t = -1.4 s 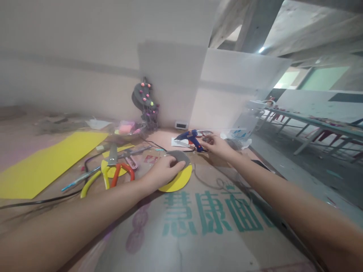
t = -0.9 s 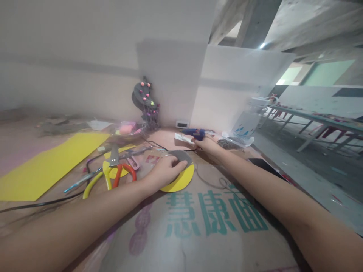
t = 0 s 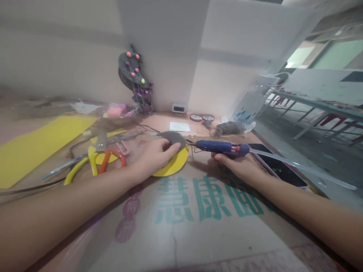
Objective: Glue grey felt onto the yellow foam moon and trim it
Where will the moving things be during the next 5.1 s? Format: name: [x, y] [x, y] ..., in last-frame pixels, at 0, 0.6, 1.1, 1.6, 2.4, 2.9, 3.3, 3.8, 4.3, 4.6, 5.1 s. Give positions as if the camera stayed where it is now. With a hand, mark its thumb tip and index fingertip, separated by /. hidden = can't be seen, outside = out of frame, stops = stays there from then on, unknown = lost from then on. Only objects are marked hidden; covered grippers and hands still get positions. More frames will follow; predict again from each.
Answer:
blue hot glue gun: [222, 148] [219, 150] [220, 148] [219, 148] [198, 115] [179, 115] [182, 116] [187, 119] stops
right hand: [212, 154]/[215, 155] [210, 156]/[213, 157] [212, 154]/[214, 155] [212, 154]/[213, 154] [195, 122]/[196, 120] [178, 119]/[180, 121] unknown

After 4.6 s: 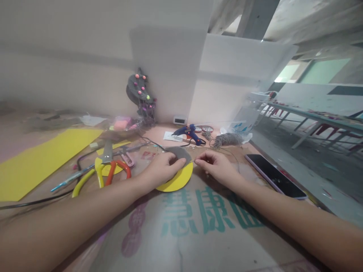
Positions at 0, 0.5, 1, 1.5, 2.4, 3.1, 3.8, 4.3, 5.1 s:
right hand: [195, 161]/[196, 164] [196, 160]/[197, 164] [196, 159]/[198, 162] [200, 154]/[197, 153] [193, 163]/[196, 166] [190, 166]/[191, 167] [204, 152]/[202, 153] [203, 158]/[200, 158] [196, 162]/[196, 162]

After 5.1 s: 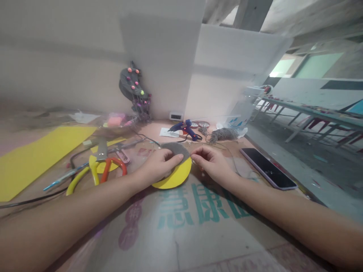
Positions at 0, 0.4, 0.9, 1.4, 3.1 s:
yellow and grey foam crescent moon: [180, 169] [181, 172] [180, 160] [185, 153] [191, 154]
left hand: [185, 156]/[173, 167] [186, 157]/[175, 169] [182, 149]/[171, 160] [180, 148]/[175, 161] [179, 147]/[180, 155]
right hand: [191, 156]/[191, 157] [191, 155]/[193, 157] [188, 161]/[189, 160] [197, 161]/[195, 164] [182, 133]/[184, 133]

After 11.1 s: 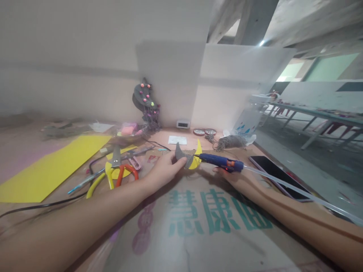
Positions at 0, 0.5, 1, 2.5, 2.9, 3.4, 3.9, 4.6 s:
yellow and grey foam crescent moon: [191, 162] [193, 160] [192, 159] [195, 158] [194, 154] [192, 158] [197, 165] [198, 170]
blue hot glue gun: hidden [225, 158] [224, 159] [191, 133] stops
left hand: [187, 158]/[187, 162] [186, 157]/[183, 163] [186, 156]/[182, 162] [188, 156]/[185, 163] [185, 152]/[183, 161] [184, 156]/[185, 149] [195, 178]/[193, 167] [197, 176]/[189, 172]

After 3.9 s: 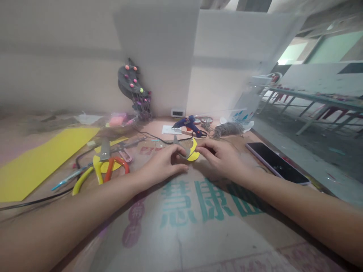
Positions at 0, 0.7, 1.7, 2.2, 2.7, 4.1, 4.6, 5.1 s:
yellow and grey foam crescent moon: [191, 154] [192, 160] [188, 164] [189, 164] [191, 164] [195, 148] stops
left hand: [188, 168]/[187, 157] [190, 165]/[183, 162] [179, 149]/[183, 137] unknown
right hand: [197, 148]/[196, 153] [200, 154]/[194, 150] [199, 151]/[199, 154] [202, 146]/[200, 146] [194, 154]/[189, 145] [197, 147]/[204, 160] [193, 155]/[201, 164] [195, 151]/[200, 162]

